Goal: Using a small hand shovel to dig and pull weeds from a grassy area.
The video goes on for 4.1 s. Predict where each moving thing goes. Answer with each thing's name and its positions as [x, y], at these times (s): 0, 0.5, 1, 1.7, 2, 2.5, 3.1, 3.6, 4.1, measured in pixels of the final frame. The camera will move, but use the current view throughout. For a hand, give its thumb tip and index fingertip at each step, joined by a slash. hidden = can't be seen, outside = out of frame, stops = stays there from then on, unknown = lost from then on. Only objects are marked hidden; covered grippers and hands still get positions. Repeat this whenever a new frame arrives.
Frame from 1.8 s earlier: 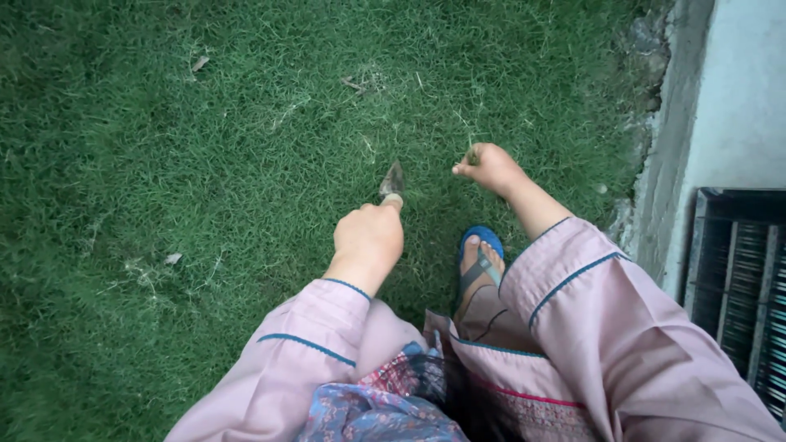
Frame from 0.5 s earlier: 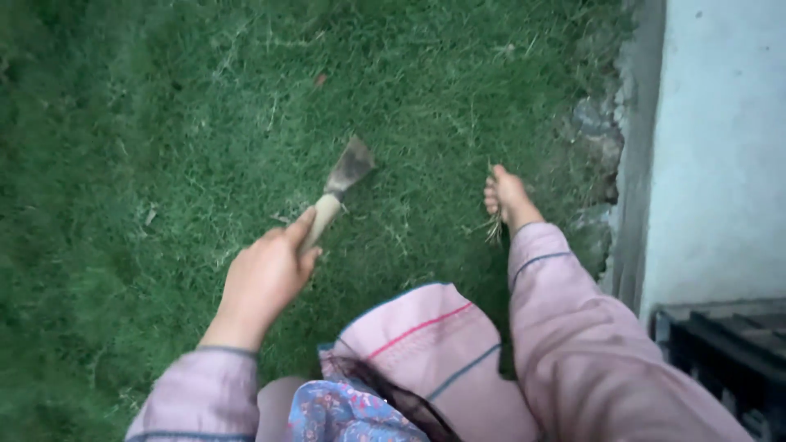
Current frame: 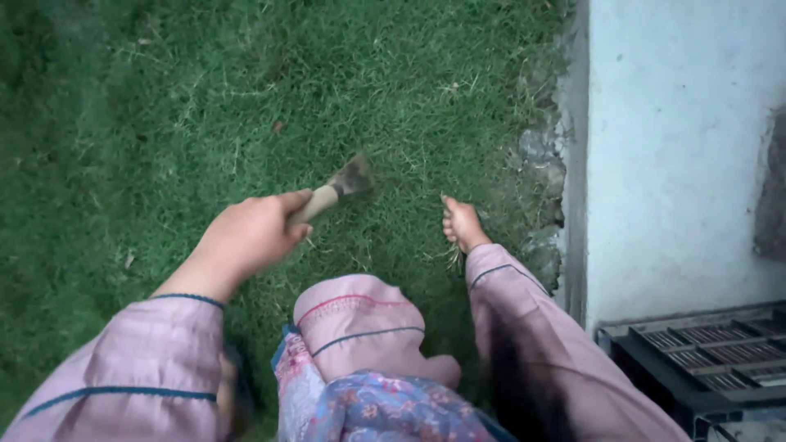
small hand shovel with wooden handle: [329, 194] [335, 104] [313, 77] [317, 76] [319, 75] [372, 79] [356, 99] [336, 104] [307, 70]
bunch of long stringy weeds: [456, 247] hidden hidden hidden hidden hidden hidden hidden [458, 155]
left hand: [306, 233]/[309, 194] [302, 140]/[318, 107] [287, 93]/[302, 87] [279, 87]/[300, 65] [279, 87]/[299, 62] [324, 109]/[347, 83] [315, 119]/[333, 101] [297, 119]/[310, 98] [270, 99]/[281, 75]
right hand: [445, 197]/[453, 216] [447, 209]/[453, 230] [387, 273]/[397, 300] [446, 153]/[446, 126] [445, 188]/[442, 162] [445, 190]/[443, 167] [446, 146]/[450, 113] [443, 177]/[445, 149] [429, 124]/[433, 112]

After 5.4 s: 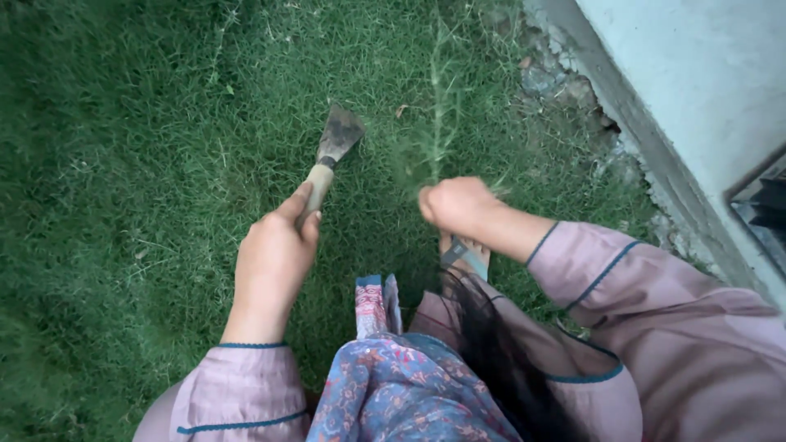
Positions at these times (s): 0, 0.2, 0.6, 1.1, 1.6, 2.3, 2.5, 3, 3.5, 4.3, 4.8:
small hand shovel with wooden handle: [324, 167] [324, 171] [326, 165] [358, 165] [363, 161] [400, 171] [401, 173] [407, 171] [413, 165] [443, 161] [447, 153]
bunch of long stringy weeds: [445, 176] [459, 178] [603, 118] [628, 156] [536, 69] [500, 87] [504, 96] [512, 102] [507, 99] [489, 220] [486, 204]
left hand: [315, 215]/[308, 186] [314, 216]/[308, 186] [318, 213]/[311, 184] [339, 218]/[331, 183] [343, 213]/[334, 180] [387, 215]/[380, 190] [387, 213]/[380, 187] [392, 215]/[385, 189] [403, 209]/[393, 182] [466, 202]/[466, 202] [476, 181]/[471, 178]
right hand: [430, 205]/[440, 206] [443, 209]/[455, 212] [603, 126]/[611, 139] [642, 176]/[664, 184] [475, 85]/[497, 77] [465, 96]/[455, 80] [480, 112]/[470, 99] [497, 81]/[483, 75] [488, 72]/[487, 69] [443, 159]/[435, 193] [438, 146]/[438, 169]

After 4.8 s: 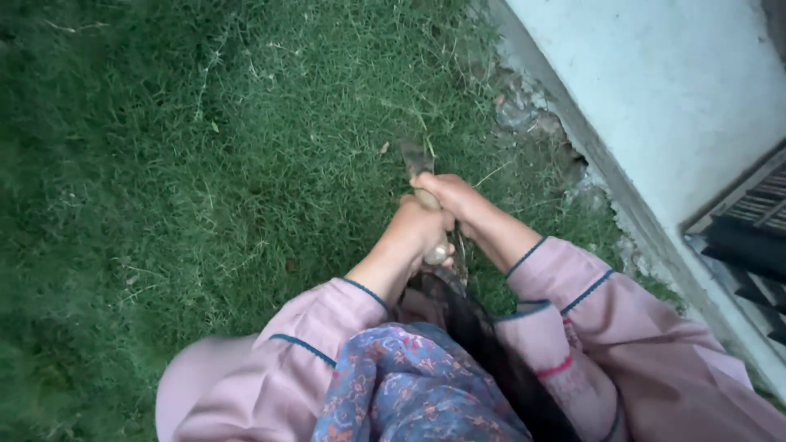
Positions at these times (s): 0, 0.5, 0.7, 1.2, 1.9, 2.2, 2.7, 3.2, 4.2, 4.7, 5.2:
small hand shovel with wooden handle: [424, 188] [425, 195] [435, 206] [434, 206] [441, 194] [446, 212] [451, 188] [440, 193] [430, 195] [429, 200] [427, 202]
bunch of long stringy weeds: [461, 236] [457, 240] [473, 254] [473, 257] [482, 226] [485, 215] [481, 202] [478, 188] [463, 190] [465, 195] [483, 104]
left hand: [450, 217]/[446, 212] [447, 236]/[438, 226] [455, 252]/[450, 241] [457, 247]/[456, 249] [467, 228]/[467, 234] [469, 252]/[468, 248] [474, 186]/[474, 192] [460, 214]/[460, 218] [448, 217]/[447, 217] [445, 238]/[437, 228] [441, 240]/[431, 229]
right hand: [416, 180]/[416, 201] [416, 195]/[417, 211] [427, 208]/[429, 221] [424, 205]/[431, 222] [434, 193]/[444, 216] [435, 216]/[440, 229] [436, 158]/[447, 186] [429, 182]/[438, 204] [421, 183]/[429, 200] [428, 193]/[440, 208] [460, 103]/[465, 94]

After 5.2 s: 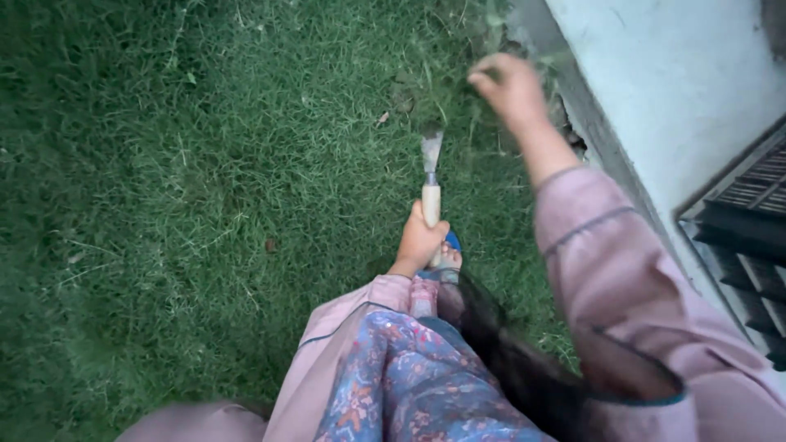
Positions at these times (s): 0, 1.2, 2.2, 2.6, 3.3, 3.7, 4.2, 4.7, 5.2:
small hand shovel with wooden handle: [431, 184] [433, 187] [411, 184] [410, 187] [402, 180] stops
bunch of long stringy weeds: [497, 80] [458, 78] [467, 83] [473, 84] [462, 86] [455, 94] [443, 95] [476, 91] [447, 78]
left hand: [445, 224]/[434, 213] [446, 225]/[435, 214] [413, 225]/[399, 211] [412, 224]/[397, 212] [396, 217]/[385, 204] stops
right hand: [474, 78]/[479, 68] [435, 90]/[440, 85] [445, 97]/[454, 77] [448, 97]/[455, 78] [438, 96]/[445, 85] [437, 118]/[443, 88] [429, 118]/[432, 85] [455, 94]/[460, 90] [422, 98]/[434, 84]

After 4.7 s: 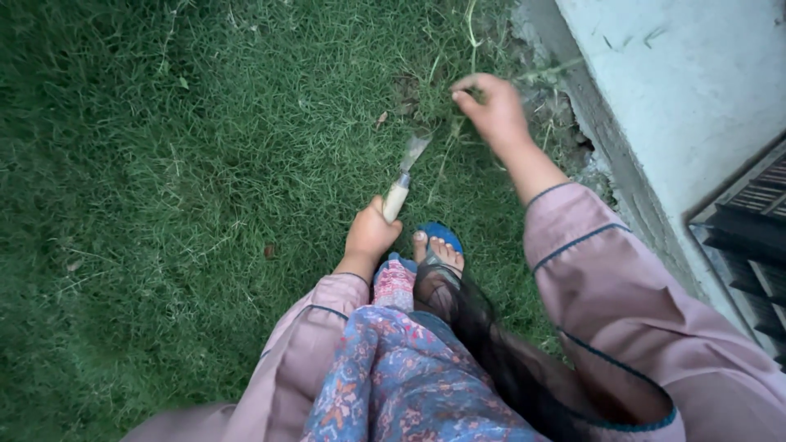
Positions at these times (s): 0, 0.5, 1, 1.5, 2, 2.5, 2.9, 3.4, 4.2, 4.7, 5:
small hand shovel with wooden handle: [402, 183] [402, 183] [400, 183] [408, 175] [400, 175] [400, 175] [402, 178] [402, 177] [400, 177] [397, 179] [387, 194]
bunch of long stringy weeds: [475, 92] [445, 79] [447, 81] [460, 87] [480, 73] [468, 88] [470, 86] [456, 89] [498, 106] [494, 114] [484, 122]
left hand: [396, 221]/[384, 206] [396, 222]/[384, 207] [395, 221]/[383, 206] [411, 223]/[398, 210] [392, 216]/[381, 196] [390, 214]/[378, 189] [390, 214]/[378, 200] [390, 216]/[378, 198] [392, 216]/[379, 197] [387, 209]/[372, 192] [379, 221]/[363, 203]
right hand: [453, 95]/[459, 91] [420, 99]/[432, 84] [431, 92]/[439, 86] [440, 92]/[448, 91] [458, 69]/[464, 72] [458, 88]/[453, 84] [452, 86]/[453, 80] [442, 96]/[446, 87] [490, 96]/[489, 99] [486, 105]/[486, 123] [458, 126]/[485, 139]

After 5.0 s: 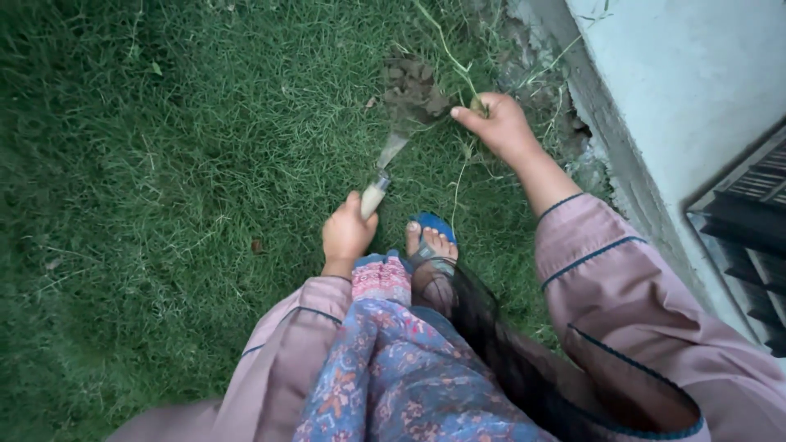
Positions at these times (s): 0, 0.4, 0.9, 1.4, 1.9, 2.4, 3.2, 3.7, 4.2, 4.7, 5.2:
small hand shovel with wooden handle: [381, 183] [379, 181] [380, 180] [368, 202] [367, 201] [366, 201] [369, 198] [403, 159] [388, 171] [368, 194] [367, 194]
bunch of long stringy weeds: [481, 107] [464, 78] [466, 96] [487, 87] [490, 92] [433, 97] [482, 97] [481, 101] [492, 92] [487, 96] [426, 89]
left hand: [373, 212]/[357, 193] [371, 211]/[356, 194] [371, 211]/[356, 189] [362, 232]/[350, 219] [364, 231]/[351, 220] [363, 231]/[350, 220] [364, 232]/[352, 220] [414, 199]/[385, 184] [380, 201]/[372, 185] [366, 223]/[357, 208] [363, 222]/[354, 206]
right hand: [455, 112]/[482, 126] [437, 87]/[464, 97] [432, 111]/[466, 103] [470, 64]/[485, 95] [470, 86]/[462, 94] [423, 113]/[416, 96] [459, 96]/[459, 93] [457, 100]/[458, 97] [468, 88]/[468, 86] [462, 93]/[463, 90] [405, 113]/[410, 97]

